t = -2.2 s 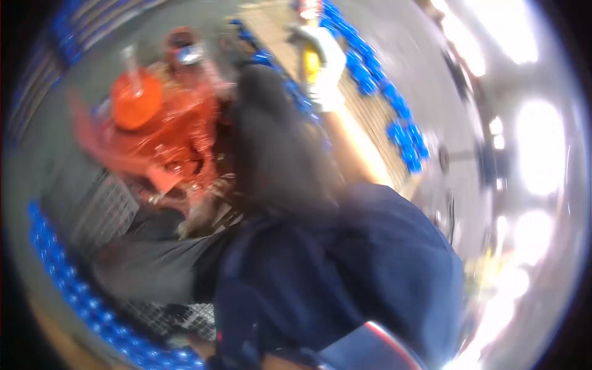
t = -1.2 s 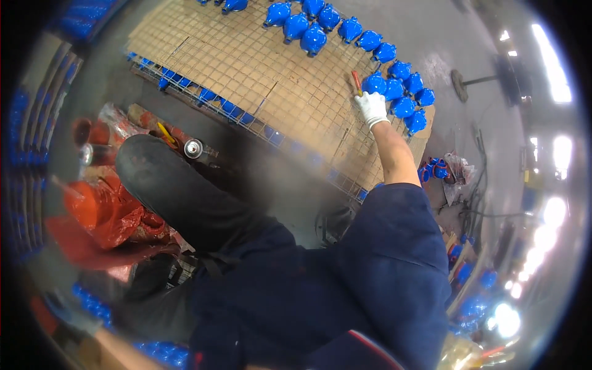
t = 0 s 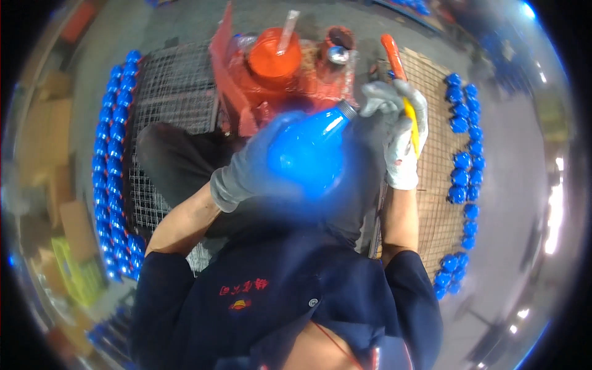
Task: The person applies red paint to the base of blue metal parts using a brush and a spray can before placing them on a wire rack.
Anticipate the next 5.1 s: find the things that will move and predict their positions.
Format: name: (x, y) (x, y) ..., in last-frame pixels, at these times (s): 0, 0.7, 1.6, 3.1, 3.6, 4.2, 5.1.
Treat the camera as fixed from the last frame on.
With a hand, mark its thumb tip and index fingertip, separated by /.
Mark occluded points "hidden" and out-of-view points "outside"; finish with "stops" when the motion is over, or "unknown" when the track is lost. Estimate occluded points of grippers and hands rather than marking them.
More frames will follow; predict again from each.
paintbrush with yellow handle: (403, 88) (339, 150) (409, 153) (383, 110) (364, 96) (322, 89) (305, 85)
blue metal valve body: (307, 153) (248, 124) (249, 123) (297, 96) (275, 96) (251, 90) (226, 76)
left hand: (309, 195)/(314, 117) (265, 151)/(233, 99) (272, 155)/(232, 94) (313, 140)/(285, 68) (294, 125)/(260, 71) (277, 119)/(239, 71) (247, 102)/(217, 64)
right hand: (411, 129)/(403, 88) (339, 179)/(331, 167) (383, 163)/(398, 172) (381, 111)/(385, 102) (346, 89)/(349, 77) (297, 88)/(310, 85) (306, 86)/(298, 80)

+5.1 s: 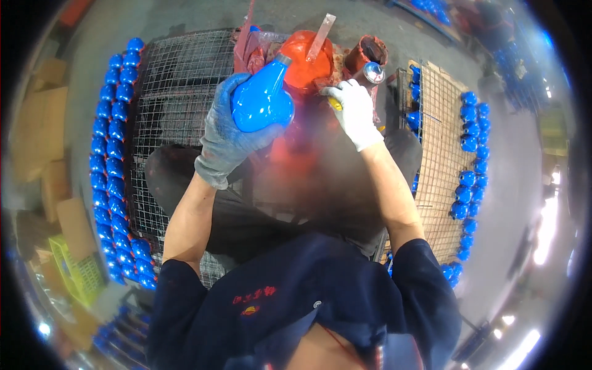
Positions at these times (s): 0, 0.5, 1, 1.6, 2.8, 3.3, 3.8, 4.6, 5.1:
paintbrush with yellow handle: (331, 100) (398, 110) (387, 127) (380, 136) (345, 104) (354, 116) (339, 90) (425, 100) (407, 114)
blue metal valve body: (262, 102) (287, 135) (312, 170) (288, 156) (302, 166) (263, 141) (217, 59) (294, 107) (330, 155)
left hand: (280, 130)/(244, 77) (293, 158)/(285, 104) (298, 179)/(320, 146) (271, 149)/(292, 135) (304, 191)/(301, 137) (242, 127)/(288, 129) (172, 56)/(234, 30) (298, 124)/(280, 80) (317, 163)/(334, 142)
right hand: (333, 100)/(325, 93) (404, 108)/(399, 100) (386, 114)/(385, 122) (372, 144)/(377, 134) (336, 99)/(343, 98) (353, 124)/(355, 115) (336, 96)/(335, 88) (403, 93)/(413, 83) (403, 106)/(398, 108)

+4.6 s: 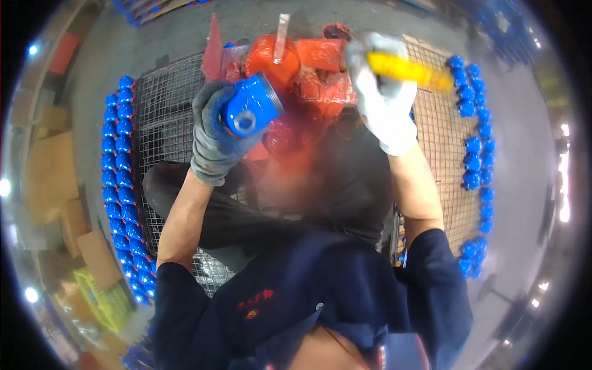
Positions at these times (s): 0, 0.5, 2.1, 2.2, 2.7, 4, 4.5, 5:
paintbrush with yellow handle: (363, 60) (341, 78) (296, 77) (301, 90) (318, 97) (357, 94) (357, 100) (352, 92)
blue metal valve body: (251, 106) (314, 156) (302, 173) (301, 175) (242, 151) (167, 105) (134, 138) (108, 181)
left hand: (263, 121)/(228, 85) (286, 153)/(285, 127) (285, 177)/(281, 124) (287, 180)/(279, 124) (214, 126)/(257, 113) (172, 91)/(216, 60) (169, 102)/(207, 73) (121, 136)/(166, 89)
right hand: (337, 61)/(344, 48) (327, 70)/(334, 76) (277, 69)/(290, 66) (284, 83)/(292, 81) (316, 103)/(313, 94) (357, 102)/(357, 92) (355, 108)/(356, 100) (349, 108)/(350, 99)

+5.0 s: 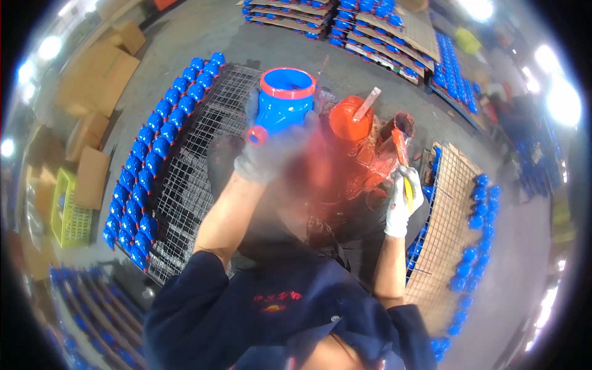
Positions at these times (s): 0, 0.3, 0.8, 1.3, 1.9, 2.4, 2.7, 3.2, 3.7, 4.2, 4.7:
paintbrush with yellow handle: (404, 166) (408, 158) (394, 146) (402, 131) (409, 146) (454, 239) (416, 331) outside (461, 307) (399, 193) (408, 164)
blue metal valve body: (283, 104) (209, 107) (171, 194) (152, 207) stops
blue metal valve body: hidden hidden hidden hidden hidden (380, 368) (380, 368) (363, 368) (474, 275) (348, 152) (335, 191)
left hand: (251, 90)/(305, 88) (226, 125)/(202, 90) (180, 188)/(173, 192) (163, 206)/(150, 202) (232, 221)/(220, 211) (196, 134)/(189, 123) (276, 97)/(277, 82) (347, 130)/(347, 117) (379, 213)/(385, 209) (328, 145)/(355, 154) (323, 208)/(330, 168)
right hand: (397, 177)/(401, 171) (403, 171)/(404, 166) (396, 154)/(397, 149) (395, 135)/(399, 130) (401, 149)/(403, 142) (446, 242)/(449, 237) (409, 329)/(411, 325) (374, 369)/(374, 368) (444, 294)/(453, 297) (367, 199)/(384, 188) (406, 165)/(405, 155)

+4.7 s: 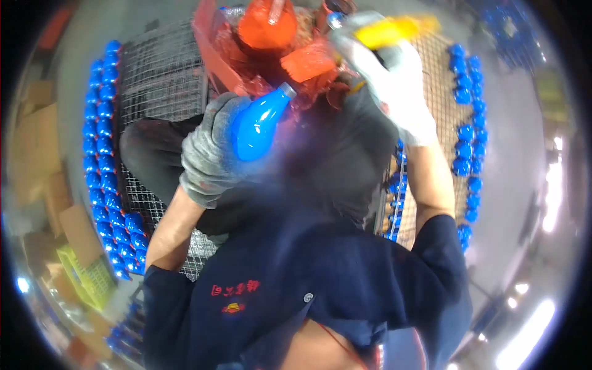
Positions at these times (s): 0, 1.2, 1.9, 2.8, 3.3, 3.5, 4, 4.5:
paintbrush with yellow handle: (347, 48) (300, 71) (292, 48) (322, 18) (335, 57) (321, 91) (315, 77) (321, 14)
blue metal valve body: (258, 125) (218, 121) (152, 47) (281, 102) (263, 90) (246, 76) (203, 83) (265, 99)
left hand: (264, 145)/(242, 97) (229, 138)/(248, 134) (116, 64)/(150, 26) (279, 129)/(265, 88) (276, 117)/(240, 68) (256, 94)/(233, 53) (191, 65)/(236, 69) (272, 121)/(247, 68)
right hand: (345, 50)/(339, 36) (302, 82)/(306, 71) (296, 49)/(288, 46) outside (312, 63)/(320, 49) (299, 107)/(310, 86) (325, 106)/(313, 84) (316, 3)/(312, 2)

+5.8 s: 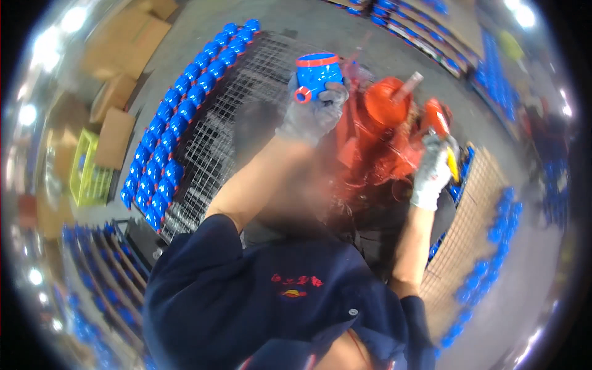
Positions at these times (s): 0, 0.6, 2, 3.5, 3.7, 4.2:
paintbrush with yellow handle: (446, 141) (453, 146) (458, 293) (441, 164) (442, 156) (421, 161)
blue metal valve body: (318, 78) (199, 147) hidden (188, 156) stops
blue metal valve body: (464, 294) hidden (461, 293) (353, 126) (348, 159) (359, 192)
left hand: (294, 70)/(337, 71) (217, 142)/(198, 145) (193, 111)/(178, 97) (353, 146)/(349, 118) (346, 178)/(346, 133) (348, 203)/(373, 172)
right hand: (440, 143)/(440, 134) (446, 144)/(444, 142) (451, 294)/(453, 288) (439, 170)/(442, 155) (438, 158)/(440, 146) (416, 157)/(417, 159)

